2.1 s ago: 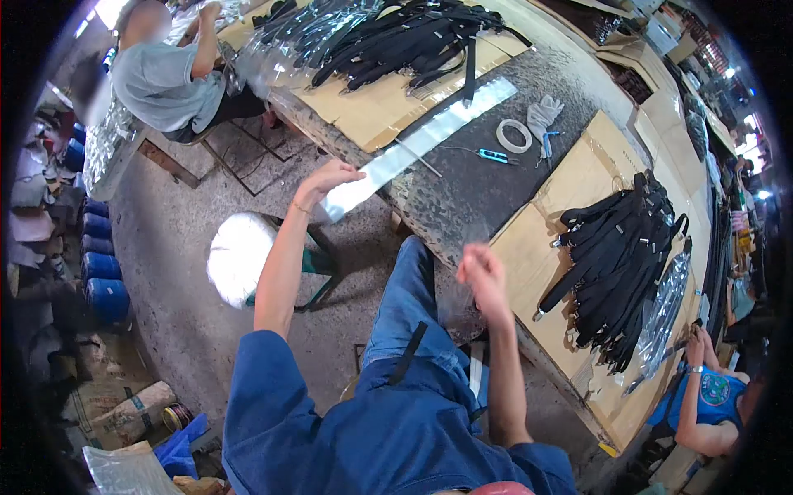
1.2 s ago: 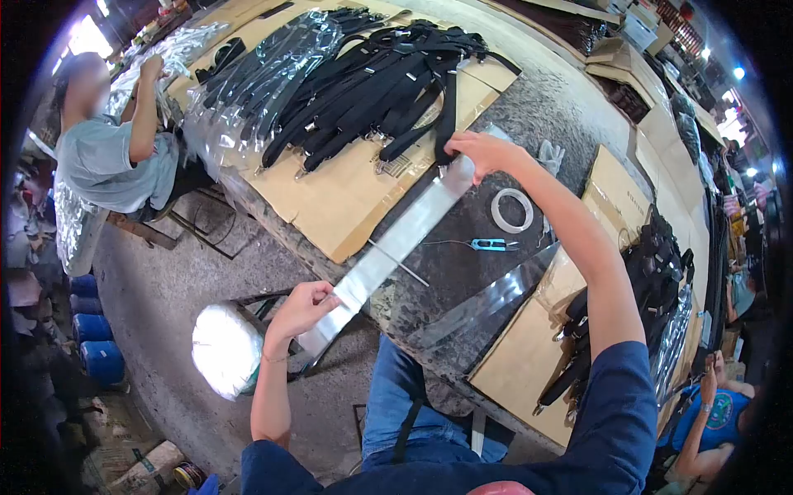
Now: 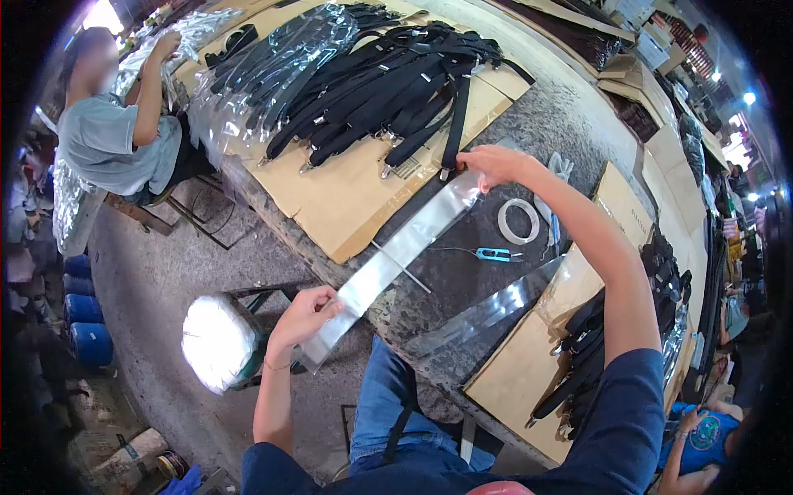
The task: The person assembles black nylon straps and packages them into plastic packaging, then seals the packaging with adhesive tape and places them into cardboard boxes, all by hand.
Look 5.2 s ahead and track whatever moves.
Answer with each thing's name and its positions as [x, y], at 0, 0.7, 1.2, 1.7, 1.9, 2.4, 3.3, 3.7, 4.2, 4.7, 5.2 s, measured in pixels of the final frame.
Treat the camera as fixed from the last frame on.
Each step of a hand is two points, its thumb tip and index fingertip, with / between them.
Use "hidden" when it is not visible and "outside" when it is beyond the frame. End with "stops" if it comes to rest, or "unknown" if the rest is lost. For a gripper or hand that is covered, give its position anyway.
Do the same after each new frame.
stack of long clear plastic sleeves: [409, 243] [416, 235] [422, 231] [424, 230] [427, 232] [427, 231] [436, 220] [447, 204] [453, 191] [424, 237] [431, 236]
thin metal rod: [401, 267] [401, 267] [401, 267] [401, 267] [401, 267] [401, 267] [401, 267] [401, 267] [401, 267] [401, 267] [435, 182]
left hand: [343, 305]/[337, 310] [359, 292]/[351, 273] [359, 299]/[349, 278] [361, 301]/[351, 279] [363, 298]/[353, 275] [368, 293]/[361, 263] [374, 274]/[363, 252] [399, 256]/[388, 235] [395, 253]/[389, 226] [364, 296]/[357, 281] [375, 287]/[368, 277]
right hand: [486, 190]/[470, 172] [488, 187]/[473, 173] [481, 192]/[452, 174] [475, 212]/[456, 190] [471, 210]/[460, 193] [454, 203]/[442, 180] [458, 205]/[432, 204] [476, 174]/[461, 173] [524, 131]/[517, 118] [512, 158]/[513, 160] [442, 184]/[442, 180]

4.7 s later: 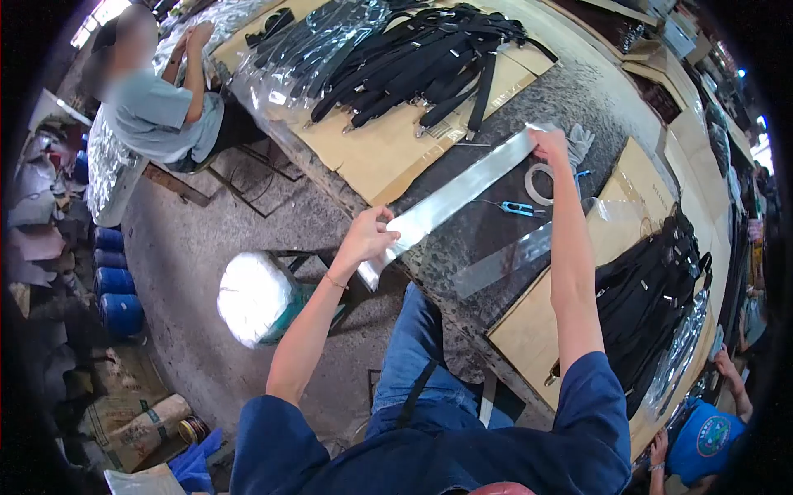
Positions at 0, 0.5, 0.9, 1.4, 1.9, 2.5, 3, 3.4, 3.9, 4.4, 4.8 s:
stack of long clear plastic sleeves: [455, 194] [461, 189] [463, 183] [472, 176] stops
thin metal rod: [472, 145] [465, 140] [456, 187] [447, 194] [463, 205] stops
clear plastic sleeve: [535, 244] [535, 244] [535, 244] [535, 244] [552, 257] [539, 295] [564, 398] [497, 477] [491, 470] [494, 467] [486, 447]
left hand: [399, 236]/[393, 223] [409, 230]/[403, 222] [407, 225]/[400, 218] [372, 227]/[366, 216] [484, 323]/[492, 296] [449, 334]/[469, 328] [478, 435]/[487, 427] [472, 481]/[473, 482] outside [496, 457]/[502, 451] [506, 438]/[505, 433]
right hand: [535, 124]/[536, 127] [471, 143]/[470, 140] [490, 203]/[490, 198] [472, 216]/[475, 208] [560, 328]/[565, 321] [475, 343]/[476, 330] [485, 455]/[513, 442] [455, 473]/[457, 464] [493, 469]/[509, 450] [497, 457]/[507, 451] [492, 435]/[497, 424]

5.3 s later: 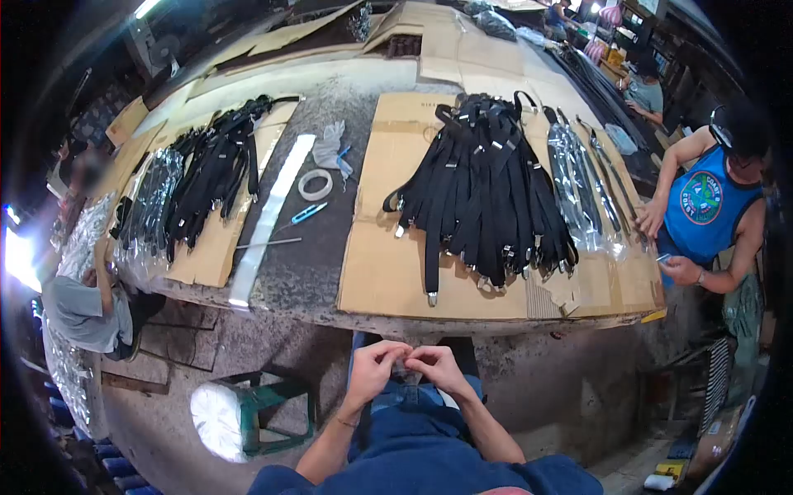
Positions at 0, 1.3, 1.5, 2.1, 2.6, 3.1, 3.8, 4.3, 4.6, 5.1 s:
clear plastic sleeve: [406, 375] [413, 360] [417, 358] [416, 358] [418, 347] [421, 341] [411, 353] [406, 349] [399, 334] [384, 338]
black strap with metal clips: [434, 241] [426, 244] [429, 249] [425, 248] [432, 229] [412, 252] [401, 237] [388, 266] [389, 264] [376, 283]
left hand: [403, 353]/[408, 347] [415, 335]/[413, 329] [419, 332]/[418, 327] [416, 330]/[414, 326] [421, 316]/[426, 316] [418, 304]/[421, 304] [410, 318]/[413, 317] [403, 312]/[405, 311] [394, 304]/[399, 302] [379, 306]/[372, 305]
right hand: [408, 362]/[406, 361] [422, 299]/[426, 298] [428, 303]/[431, 303] [420, 307]/[423, 307] [422, 272]/[415, 272] [418, 278]/[412, 284] [413, 268]/[406, 266] [406, 264]/[402, 265] [417, 262]/[414, 259] [435, 316]/[445, 298]

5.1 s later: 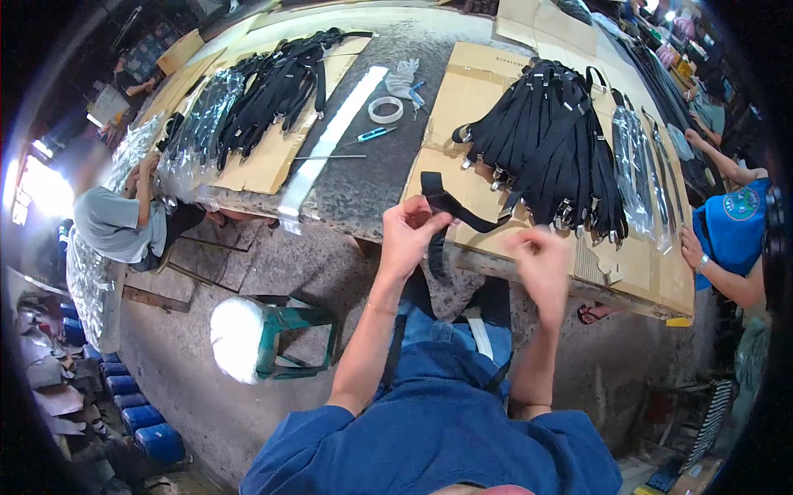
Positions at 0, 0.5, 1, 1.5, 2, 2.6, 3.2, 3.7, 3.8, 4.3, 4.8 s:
clear plastic sleeve: [437, 260] [443, 233] [417, 194] [451, 167] [471, 147] stops
black strap with metal clips: [441, 202] [485, 160] [443, 137] [510, 95] [487, 124] stops
clear plastic sleeve: hidden hidden hidden hidden hidden [319, 155] [279, 217] [219, 245] [127, 294] [406, 303] [411, 315]
left hand: [448, 216]/[440, 213] [514, 180]/[500, 180] [475, 137]/[475, 122] [520, 82]/[516, 82] [420, 138]/[411, 126] [285, 235]/[285, 235] [224, 279]/[221, 281] [141, 299]/[136, 299] [95, 384]/[93, 388] [463, 394]/[476, 381] [435, 333]/[439, 336]
right hand: [503, 234]/[514, 219] [506, 273]/[513, 225] [512, 299]/[507, 295] [522, 248]/[516, 252] [518, 226]/[523, 226] [518, 229]/[522, 227] [521, 231]/[524, 229] [522, 225]/[528, 221] [522, 226]/[526, 222] [519, 230]/[524, 226] [395, 121]/[396, 109]

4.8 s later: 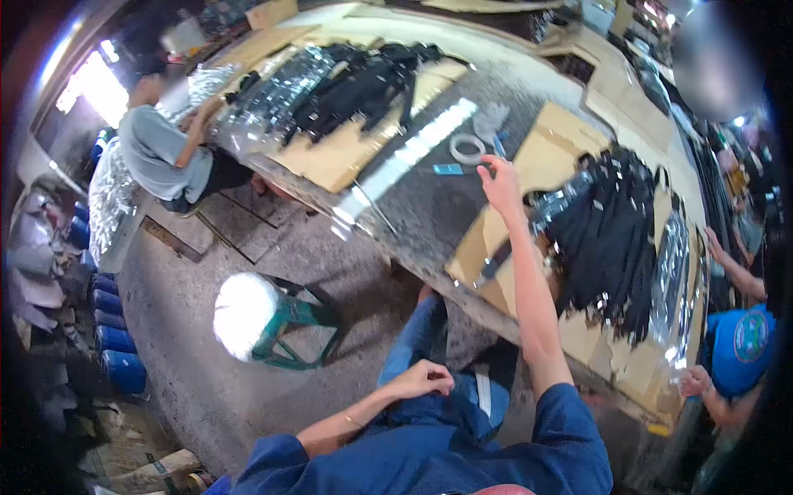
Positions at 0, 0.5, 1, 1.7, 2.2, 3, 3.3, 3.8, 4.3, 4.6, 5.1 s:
thin metal rod: [374, 207] [374, 207] [374, 207] [374, 207] [374, 207] [374, 207] [374, 207] [374, 207] [404, 174] stops
clear plastic sleeve: [434, 359] [430, 346] [425, 330] [453, 328] [467, 326] [478, 338] [472, 332] [396, 251] [403, 227] [412, 257] [454, 316]
roll of adhesive tape: [467, 148] [443, 123] [442, 136] [442, 136] [442, 136] [442, 136] [442, 136] [441, 136] [444, 163] [442, 186] [442, 186]
left hand: [450, 382]/[453, 386] [444, 362]/[445, 366] [438, 318]/[438, 319] [462, 304]/[463, 300] [470, 297]/[471, 297] [484, 307]/[484, 304] [451, 280]/[442, 285] [399, 232]/[388, 229] [414, 195]/[405, 195] [412, 235]/[405, 236] [463, 295]/[465, 294]
right hand: [481, 170]/[485, 158] [442, 136]/[438, 134] [450, 215]/[447, 199] [461, 338]/[455, 338] [467, 337]/[460, 337] [478, 343]/[472, 343] [477, 328]/[476, 320] [430, 152]/[436, 135] [449, 177]/[445, 173] [433, 220]/[435, 199] [455, 317]/[451, 314]

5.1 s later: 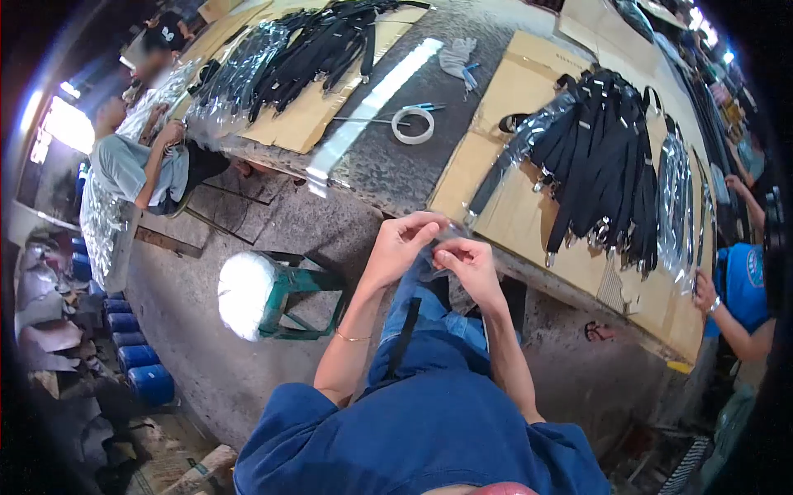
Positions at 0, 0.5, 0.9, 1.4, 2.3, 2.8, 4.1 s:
clear plastic sleeve: [436, 254] [456, 266] [457, 275] [476, 290] [487, 287] [501, 307] [507, 306]
left hand: [440, 229]/[443, 228] [448, 235]/[450, 235] [453, 245]/[455, 244] [472, 259]/[466, 261] [474, 279]/[471, 243] [501, 310]/[504, 282] [511, 288]/[513, 281]
right hand: [439, 255]/[434, 252] [456, 269]/[452, 265] [460, 283]/[457, 282] [478, 270]/[477, 252] [510, 276]/[505, 272] [505, 278]/[519, 296] [523, 293]/[527, 282]

